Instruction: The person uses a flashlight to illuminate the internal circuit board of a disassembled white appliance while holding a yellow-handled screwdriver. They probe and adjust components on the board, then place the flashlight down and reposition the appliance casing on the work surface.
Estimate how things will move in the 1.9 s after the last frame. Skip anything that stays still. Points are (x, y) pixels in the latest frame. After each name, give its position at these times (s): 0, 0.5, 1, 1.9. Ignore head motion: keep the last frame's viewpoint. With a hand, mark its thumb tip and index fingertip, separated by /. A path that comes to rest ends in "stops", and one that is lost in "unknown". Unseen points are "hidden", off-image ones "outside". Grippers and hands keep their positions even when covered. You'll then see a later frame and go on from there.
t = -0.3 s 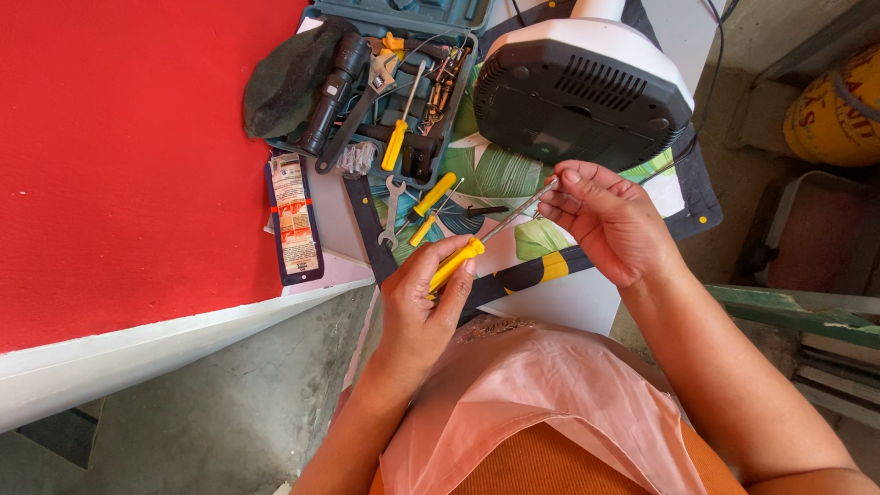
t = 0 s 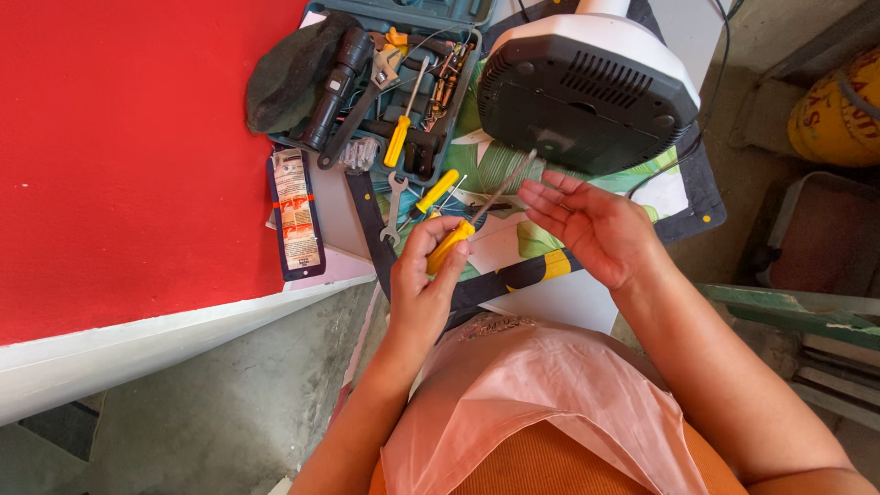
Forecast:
left hand: (464, 246)/(459, 226) (486, 241)/(483, 224) (528, 253)/(526, 237) (468, 203)/(464, 194)
right hand: (570, 188)/(546, 174) (544, 225)/(540, 182) (537, 243)/(518, 191) (553, 211)/(544, 213)

